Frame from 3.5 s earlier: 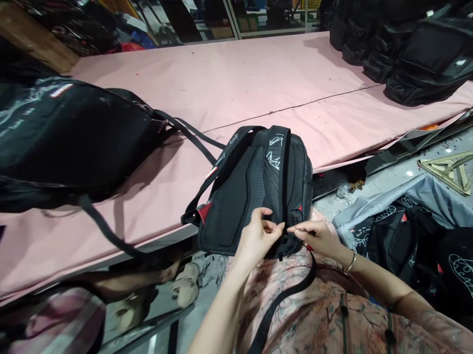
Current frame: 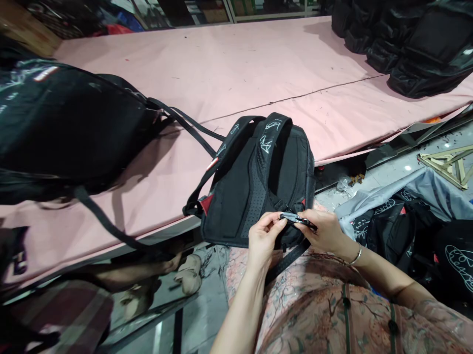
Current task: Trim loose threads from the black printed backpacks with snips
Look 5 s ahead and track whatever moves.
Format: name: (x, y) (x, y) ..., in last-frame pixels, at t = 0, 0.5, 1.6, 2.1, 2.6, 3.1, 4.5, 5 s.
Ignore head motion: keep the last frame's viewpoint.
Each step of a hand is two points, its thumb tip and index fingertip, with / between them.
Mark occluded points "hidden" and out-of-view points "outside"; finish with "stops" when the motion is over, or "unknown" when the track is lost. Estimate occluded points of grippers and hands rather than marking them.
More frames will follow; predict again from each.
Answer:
black printed backpack: (259, 183) (260, 182) (264, 192) (257, 194) (255, 187) (256, 177) (255, 172) (254, 172)
thread snips with red ribbon: (300, 220) (307, 207) (333, 197) (247, 189) (215, 196) (215, 200) stops
left hand: (288, 221)/(285, 217) (281, 217)/(279, 217) (185, 207)/(182, 205) (174, 196)/(196, 189) (180, 211)/(177, 203) (195, 209)/(197, 209) (200, 206)/(192, 213) (198, 206)/(192, 212)
right hand: (297, 226)/(295, 223) (304, 208)/(304, 209) (327, 205)/(326, 206) (233, 200)/(228, 193) (207, 208)/(208, 206) (212, 209)/(213, 208) (223, 205)/(220, 201) (222, 204)/(220, 201)

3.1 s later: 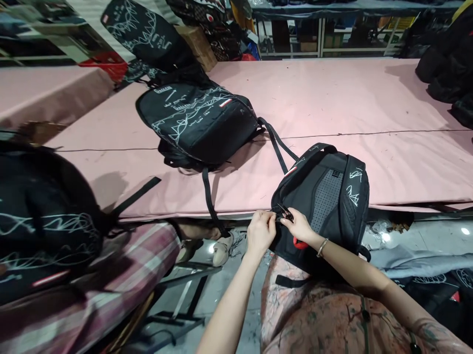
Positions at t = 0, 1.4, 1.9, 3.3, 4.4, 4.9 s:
black printed backpack: (323, 206) (324, 203) (323, 203) (318, 211) (322, 176) (315, 163)
thread snips with red ribbon: (286, 213) (291, 219) (290, 218) (337, 219) (377, 193) (334, 220)
left hand: (277, 218)/(277, 218) (279, 217)/(275, 222) (278, 217)/(275, 221) (254, 211)/(251, 215) unknown
right hand: (283, 220)/(283, 219) (294, 223)/(291, 216) (294, 222)/(291, 217) (330, 223)/(328, 213) (369, 193)/(379, 176) (338, 227)/(336, 201)

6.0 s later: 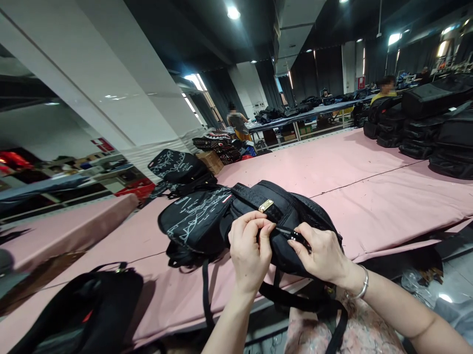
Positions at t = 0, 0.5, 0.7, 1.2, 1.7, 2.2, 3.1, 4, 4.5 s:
black printed backpack: (285, 230) (285, 228) (282, 233) (292, 241) (298, 252) (277, 273) (280, 281) (264, 322) (263, 320)
thread snips with red ribbon: (293, 235) (299, 239) (302, 252) (346, 192) (293, 213) (270, 242) (250, 257) (271, 232) (265, 233)
left hand: (267, 225)/(270, 228) (224, 226)/(243, 233) (209, 211)/(223, 203) (254, 243)/(246, 227) (272, 240)/(269, 242) (244, 232)/(249, 232) (243, 243)/(249, 246) (252, 241)/(258, 230) (244, 259)/(248, 252)
right hand: (293, 243)/(295, 239) (296, 243)/(296, 238) (291, 263)/(295, 238) (336, 195)/(335, 190) (293, 221)/(287, 212) (275, 250)/(273, 239) (257, 262)/(259, 261) (278, 247)/(275, 230) (273, 246)/(272, 232)

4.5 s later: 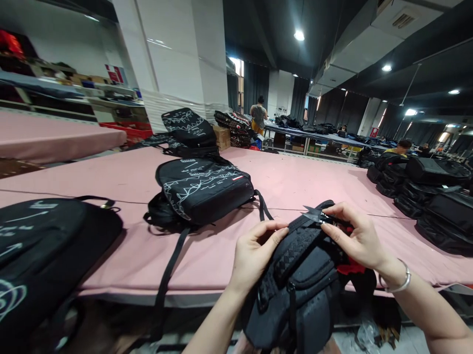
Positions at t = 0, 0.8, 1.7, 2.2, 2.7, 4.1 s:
black printed backpack: (299, 283) (309, 278) (283, 227) (301, 223) (307, 220) (313, 226)
thread snips with red ribbon: (320, 216) (310, 215) (300, 227) (326, 215) (328, 212) (316, 220)
left hand: (287, 232)/(287, 229) (282, 221)/(283, 229) (232, 193)/(235, 198) (295, 210)/(287, 197) (323, 195)/(322, 189) (307, 211)/(298, 206)
right hand: (326, 227)/(324, 217) (308, 224)/(306, 222) (295, 237)/(295, 217) (322, 214)/(319, 209) (333, 212)/(323, 210) (319, 228)/(315, 225)

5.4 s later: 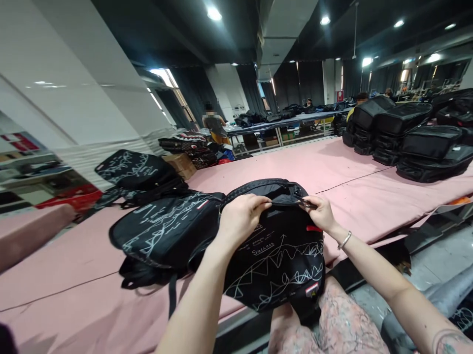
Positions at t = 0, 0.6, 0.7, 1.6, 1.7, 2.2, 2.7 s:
thread snips with red ribbon: (306, 204) (307, 197) (307, 197) (304, 192) (307, 193) (310, 216) (298, 198)
left hand: (271, 203)/(274, 203) (269, 212)/(270, 198) (269, 212)/(270, 198) (245, 223)/(244, 210) (243, 220)/(241, 209) (234, 222)/(239, 215) (245, 208)/(243, 220)
right hand: (302, 205)/(299, 206) (298, 203)/(308, 203) (298, 203)/(308, 204) (297, 197)/(306, 203) (299, 199)/(302, 203) (304, 215)/(298, 213) (289, 202)/(295, 207)

